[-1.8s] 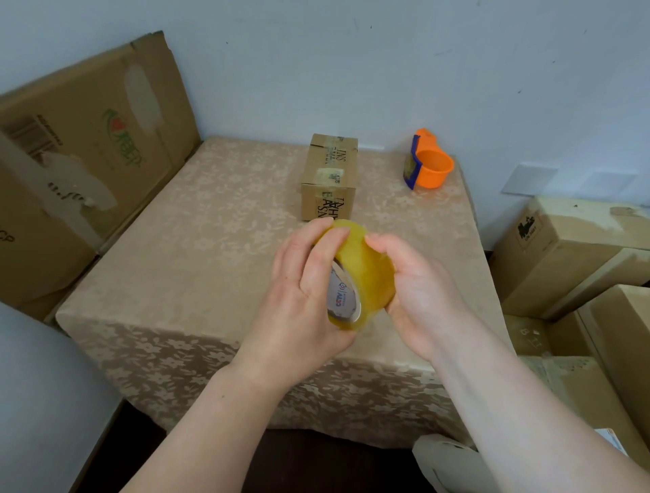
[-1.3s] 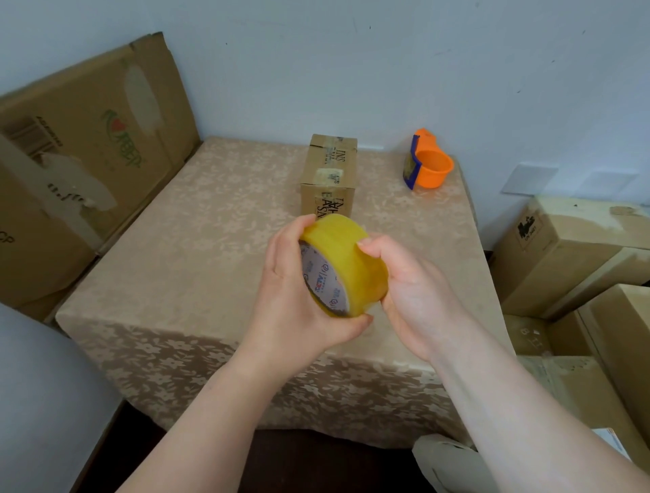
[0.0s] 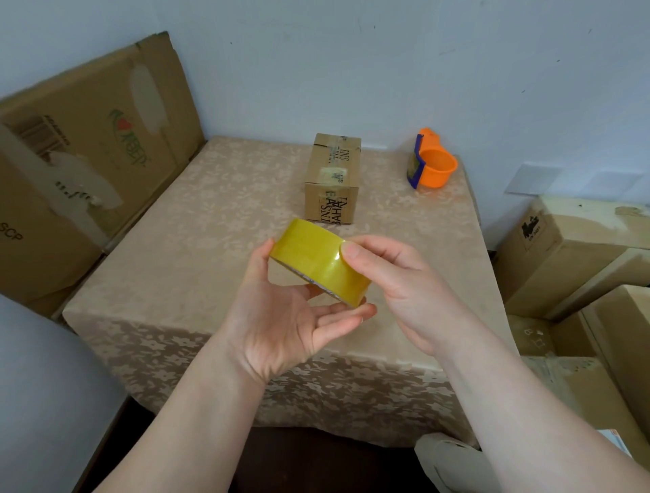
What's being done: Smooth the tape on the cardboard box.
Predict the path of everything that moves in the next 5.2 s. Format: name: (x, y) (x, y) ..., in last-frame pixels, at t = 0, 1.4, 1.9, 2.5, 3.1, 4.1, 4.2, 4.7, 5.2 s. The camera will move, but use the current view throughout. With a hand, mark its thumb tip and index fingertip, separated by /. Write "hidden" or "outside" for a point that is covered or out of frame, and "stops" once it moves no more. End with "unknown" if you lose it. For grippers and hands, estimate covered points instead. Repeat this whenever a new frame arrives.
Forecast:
yellow packing tape roll: (321, 262) (326, 283) (313, 270) (320, 272) (317, 272) (323, 280) (324, 280) (324, 288) (335, 292)
left hand: (281, 233)/(358, 278) (327, 244)/(300, 250) (349, 282)/(284, 207) (349, 298)/(299, 212) (353, 295)/(296, 209) (351, 310)/(313, 220) (355, 308)/(312, 218) (354, 299)/(304, 228) (354, 292)/(330, 248)
right hand: (340, 247)/(322, 254) (350, 278)/(328, 282) (349, 261)/(350, 215) (363, 275)/(350, 232) (358, 273)/(356, 237) (358, 295)/(354, 256) (362, 291)/(358, 253) (365, 279)/(351, 254) (352, 270)/(341, 245)

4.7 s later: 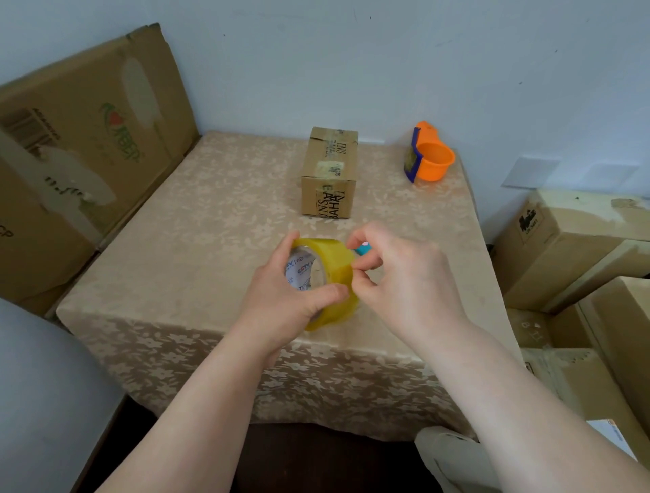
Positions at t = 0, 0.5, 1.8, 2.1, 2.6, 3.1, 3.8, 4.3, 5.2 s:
yellow packing tape roll: (322, 282) (334, 286) (324, 283) (325, 284) (326, 284) (324, 286) (330, 284) (327, 296) (324, 298)
left hand: (353, 292)/(301, 222) (353, 285)/(328, 242) (323, 261)/(324, 264) (319, 257)/(317, 261) (313, 253)/(318, 247) (316, 267)/(318, 253) (315, 265)/(320, 248) (313, 253)/(314, 249) (312, 252)/(320, 241)
right hand: (363, 272)/(349, 247) (351, 263)/(339, 238) (328, 258)/(329, 259) (334, 257)/(329, 253) (346, 250)/(337, 245) (336, 260)/(327, 254) (333, 263)/(331, 248) (337, 253)/(338, 255) (334, 250)/(330, 242)

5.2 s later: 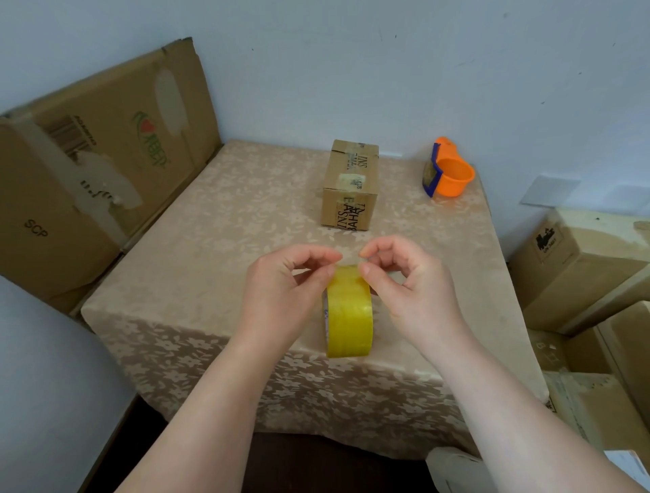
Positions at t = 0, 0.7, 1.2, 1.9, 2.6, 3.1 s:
yellow packing tape roll: (348, 311) (348, 316) (346, 317) (352, 316) (380, 277) (447, 247)
left hand: (336, 264)/(347, 255) (340, 275)/(345, 261) (345, 272)/(350, 263) (345, 260)/(340, 270) (355, 260)/(366, 242) (387, 271)/(395, 244)
right hand: (359, 264)/(357, 256) (352, 273)/(348, 262) (352, 271)/(348, 271) (352, 263)/(359, 273) (379, 252)/(390, 243) (438, 271)/(436, 258)

